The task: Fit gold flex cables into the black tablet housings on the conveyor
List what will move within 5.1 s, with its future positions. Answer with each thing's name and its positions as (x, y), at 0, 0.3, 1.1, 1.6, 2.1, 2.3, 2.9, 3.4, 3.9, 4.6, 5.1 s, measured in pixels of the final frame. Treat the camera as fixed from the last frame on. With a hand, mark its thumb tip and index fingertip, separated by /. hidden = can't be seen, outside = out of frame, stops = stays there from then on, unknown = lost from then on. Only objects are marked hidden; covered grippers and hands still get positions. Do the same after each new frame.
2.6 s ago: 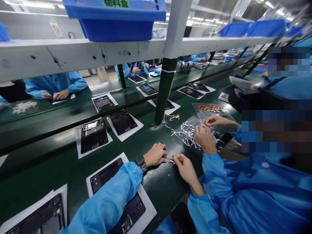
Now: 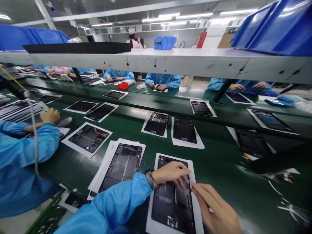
gold flex cable: (190, 183) (189, 179) (165, 165) (163, 166) (163, 164) (163, 164) (163, 166) (163, 166) (164, 164) (162, 170) (161, 169)
left hand: (192, 171)/(191, 175) (191, 191)/(193, 186) (162, 175)/(163, 174) (163, 175)/(165, 175) (162, 175)/(164, 175) (162, 176)/(165, 175) (162, 179)/(164, 178) (162, 180)/(164, 178) (160, 180)/(164, 178) (156, 181)/(162, 173) (155, 188)/(161, 167)
right hand: (198, 194)/(189, 185) (192, 180)/(194, 177) (166, 157)/(165, 159) (163, 159)/(165, 158) (163, 161)/(165, 158) (164, 158)/(166, 157) (164, 160)/(167, 157) (164, 159)/(167, 157) (176, 160)/(170, 161) (168, 183)/(164, 183) (164, 183)/(159, 185)

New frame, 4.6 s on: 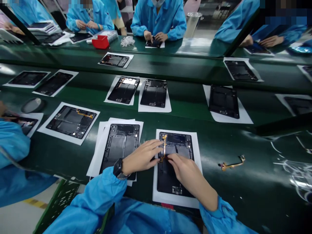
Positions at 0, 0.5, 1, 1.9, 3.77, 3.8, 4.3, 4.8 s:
gold flex cable: (233, 165) (233, 165) (233, 165) (233, 165) (232, 161) (233, 161) (238, 162) (226, 208)
black tablet housing on white sheet: (123, 90) (123, 90) (123, 90) (123, 90) (130, 90) (129, 89) (169, 119) (194, 168)
left hand: (159, 160)/(165, 151) (158, 165)/(164, 145) (159, 165)/(163, 145) (159, 163)/(163, 145) (126, 104)/(130, 105) (126, 104)/(130, 105) (163, 138)/(169, 138) (216, 206)/(211, 182)
right hand: (172, 160)/(167, 160) (168, 161)/(162, 162) (167, 161)/(163, 159) (161, 158)/(160, 162) (238, 170)/(237, 168) (239, 171)/(237, 168) (253, 176)/(247, 172) (262, 225)/(246, 209)

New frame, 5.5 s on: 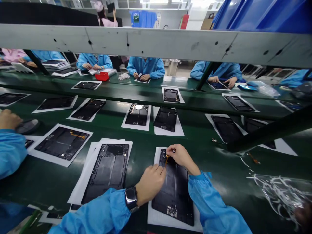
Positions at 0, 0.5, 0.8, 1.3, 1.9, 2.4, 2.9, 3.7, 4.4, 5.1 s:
left hand: (162, 175)/(164, 173) (163, 174)/(165, 172) (162, 173)/(164, 172) (163, 172)/(166, 172) (165, 173)/(166, 171) (164, 175)/(165, 173) (163, 171)/(167, 166) (160, 177)/(162, 174) (156, 181)/(162, 165) (155, 184)/(160, 164)
right hand: (168, 152)/(166, 154) (165, 153)/(168, 147) (166, 154)/(167, 150) (165, 153)/(169, 149) (165, 153)/(169, 148) (165, 153)/(169, 148) (165, 153)/(169, 148) (178, 157)/(172, 157) (168, 175)/(165, 175) (163, 172)/(161, 174)

